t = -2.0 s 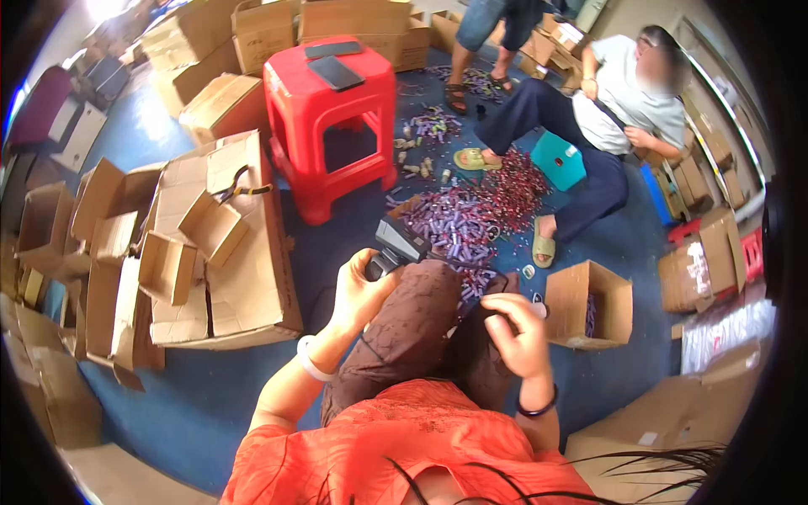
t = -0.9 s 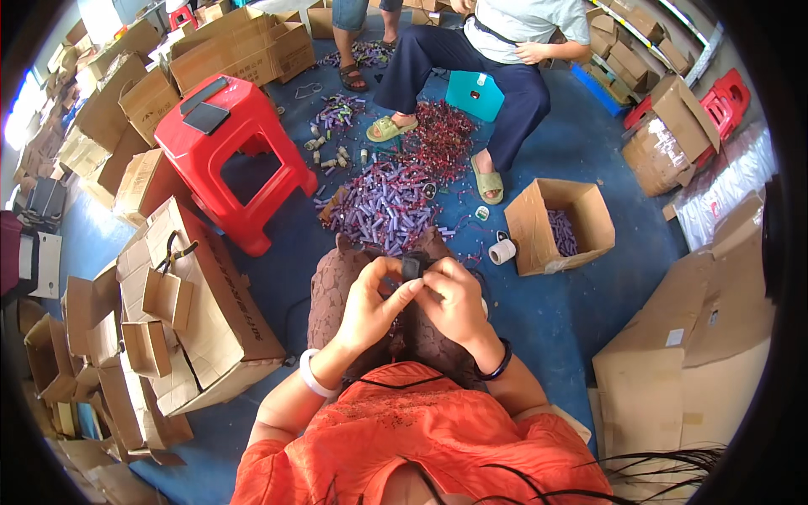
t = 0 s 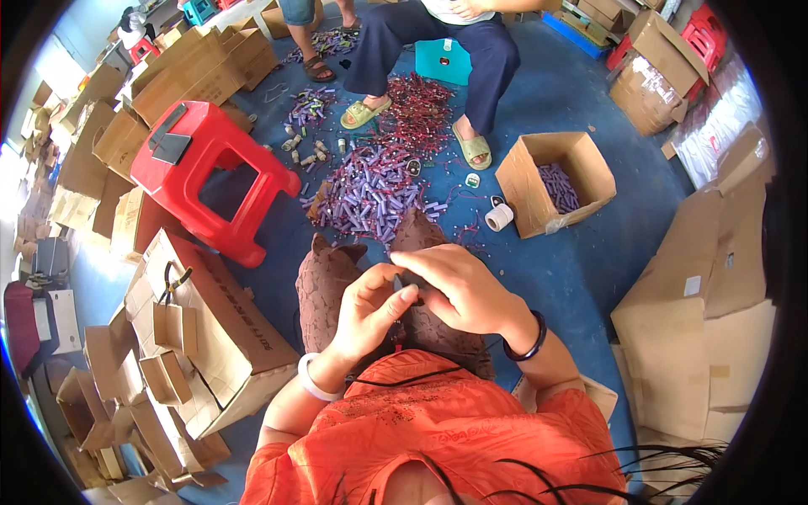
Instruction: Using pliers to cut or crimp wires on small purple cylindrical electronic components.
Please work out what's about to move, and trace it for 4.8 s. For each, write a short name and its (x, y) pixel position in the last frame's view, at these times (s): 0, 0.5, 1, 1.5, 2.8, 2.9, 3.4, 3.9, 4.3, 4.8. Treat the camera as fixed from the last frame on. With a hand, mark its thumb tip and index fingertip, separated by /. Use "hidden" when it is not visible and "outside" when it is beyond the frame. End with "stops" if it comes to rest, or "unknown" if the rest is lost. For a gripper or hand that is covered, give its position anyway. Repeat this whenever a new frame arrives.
black wrist camera with strap and cable: (409, 283) (435, 257) (417, 262) (425, 259) (417, 264) (413, 263) (413, 270) (433, 264) (450, 256) (472, 229)
left hand: (411, 291)/(409, 274) (366, 268)/(361, 286) (418, 288)/(407, 253) (422, 282)/(407, 262) (392, 267)/(396, 268) (384, 271)/(391, 271) (398, 298)/(400, 301) (415, 296)/(415, 291) (442, 315)/(438, 305) (455, 311)/(456, 300)
right hand: (424, 291)/(403, 255) (441, 240)/(437, 225) (423, 258)/(416, 244) (433, 243)/(423, 237) (433, 283)/(423, 232) (437, 287)/(427, 259) (453, 269)/(449, 260) (438, 306)/(426, 289) (446, 294)/(429, 279) (482, 274)/(463, 254)

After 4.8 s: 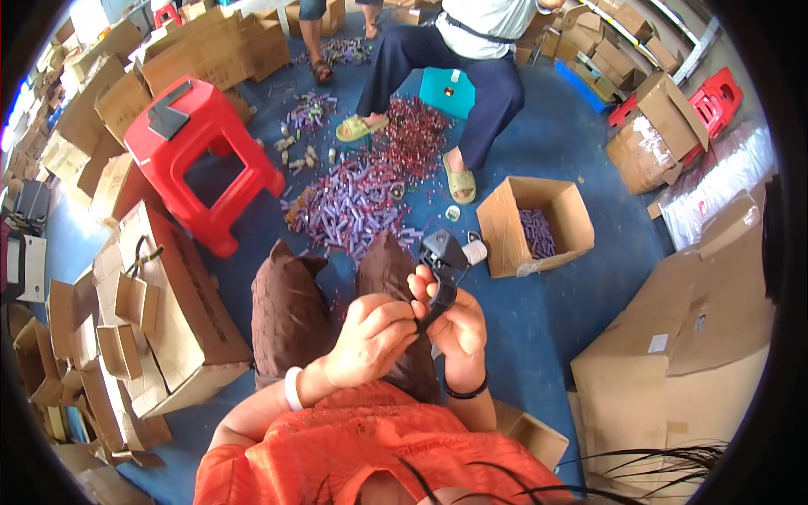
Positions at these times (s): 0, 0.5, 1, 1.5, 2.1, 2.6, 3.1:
black wrist camera with strap and cable: (442, 265) (414, 277) (412, 275) (441, 258) (521, 166) (362, 166) (357, 99)
left hand: (412, 342)/(415, 332) (412, 334)/(404, 322) (396, 320)/(393, 308) (387, 308)/(386, 289) (282, 295)/(279, 303) (55, 324)/(64, 321) (42, 252)/(47, 256)
right hand: (445, 310)/(429, 288) (401, 312)/(391, 285) (406, 300)/(392, 269) (453, 267)/(435, 249) (607, 219)/(584, 210) (413, 159)/(409, 183) (415, 102)/(385, 101)

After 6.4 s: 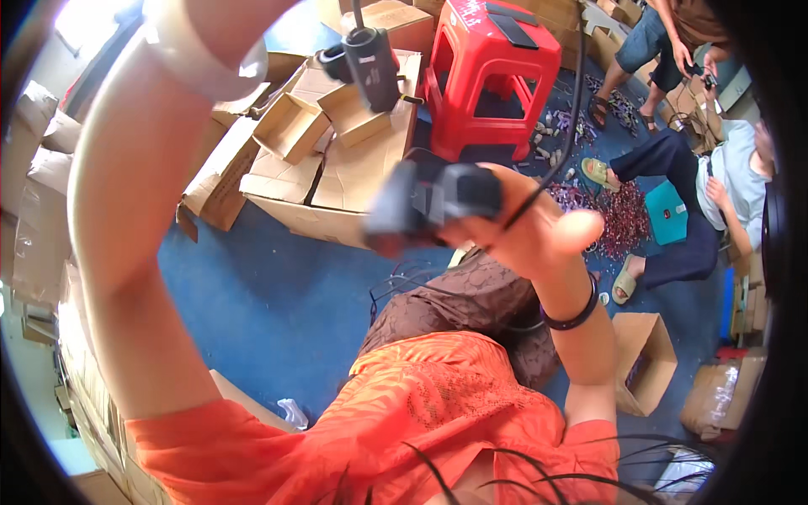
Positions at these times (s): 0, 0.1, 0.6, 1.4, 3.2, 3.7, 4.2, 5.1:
black wrist camera with strap and cable: (427, 202) (542, 283) (525, 328) hidden hidden hidden (403, 219) (463, 215)
black wrist camera with strap and cable: (365, 66) (382, 58) (451, 197) (364, 89) hidden hidden (243, 97) (329, 155)
left hand: outside (484, 18)/(469, 10) (517, 159)/(500, 144) outside unknown
right hand: (587, 218)/(456, 169) (582, 288)/(526, 214) (538, 309)/(551, 283) (449, 307)/(465, 292) unknown

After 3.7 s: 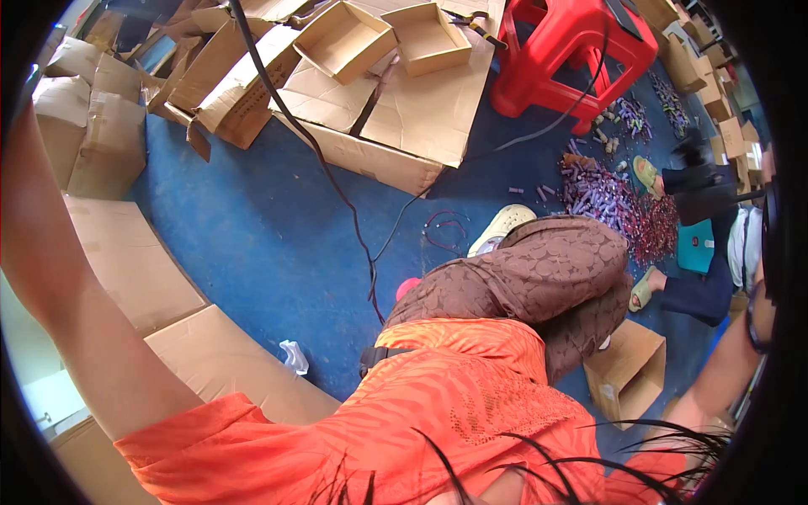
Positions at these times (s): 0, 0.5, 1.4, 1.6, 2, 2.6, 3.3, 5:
black wrist camera with strap and cable: hidden (526, 223) (558, 208) (565, 207) (569, 185) (571, 198) hidden hidden
black wrist camera with strap and cable: hidden outside (385, 87) (402, 104) stops

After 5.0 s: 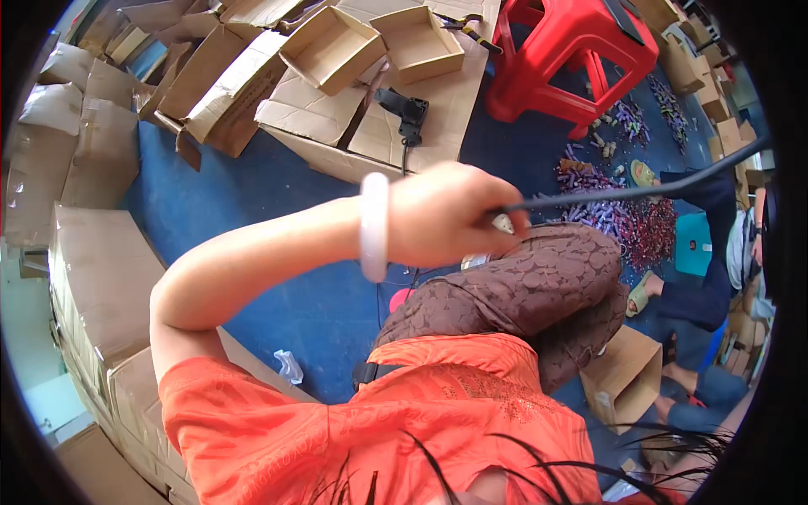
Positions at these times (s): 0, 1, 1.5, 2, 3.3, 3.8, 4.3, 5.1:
black wrist camera with strap and cable: hidden hidden hidden (670, 136) hidden hidden (602, 488) (607, 392)
left hand: (503, 251)/(512, 235) (327, 232)/(328, 217) (348, 275)/(354, 290) (356, 259)/(379, 239) (263, 404)/(262, 402) (267, 389)/(264, 388) (357, 255)/(352, 244) (612, 409)/(639, 391)

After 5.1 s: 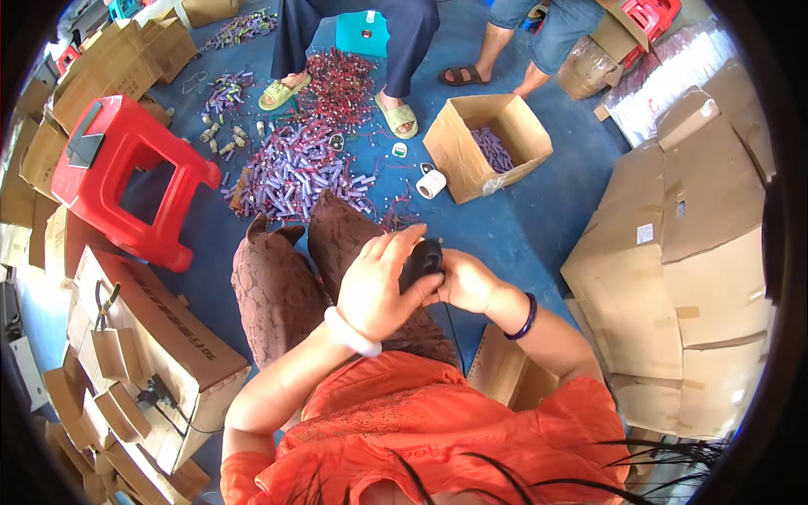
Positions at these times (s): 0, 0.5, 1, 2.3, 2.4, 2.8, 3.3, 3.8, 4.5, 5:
black wrist camera with strap and cable: (422, 264) (396, 283) (400, 277) (399, 276) (402, 277) (402, 278) (377, 279) (380, 276) (392, 261) (400, 262)
left hand: (436, 274)/(420, 229) (409, 257)/(411, 264) (423, 297)/(435, 249) (402, 309)/(394, 299) (402, 311)/(395, 302) (408, 322)/(404, 313) (389, 320)/(384, 314) (391, 315)/(380, 301) (388, 302)/(384, 292) (399, 300)/(399, 287)
right hand: (433, 248)/(405, 253) (430, 271)/(417, 269) (429, 269)/(412, 257) (444, 300)/(416, 281) (448, 292)/(426, 272) (481, 253)/(433, 247) (424, 295)/(385, 266) (398, 328)/(381, 312) (386, 277)/(367, 251) (386, 253)/(359, 234)

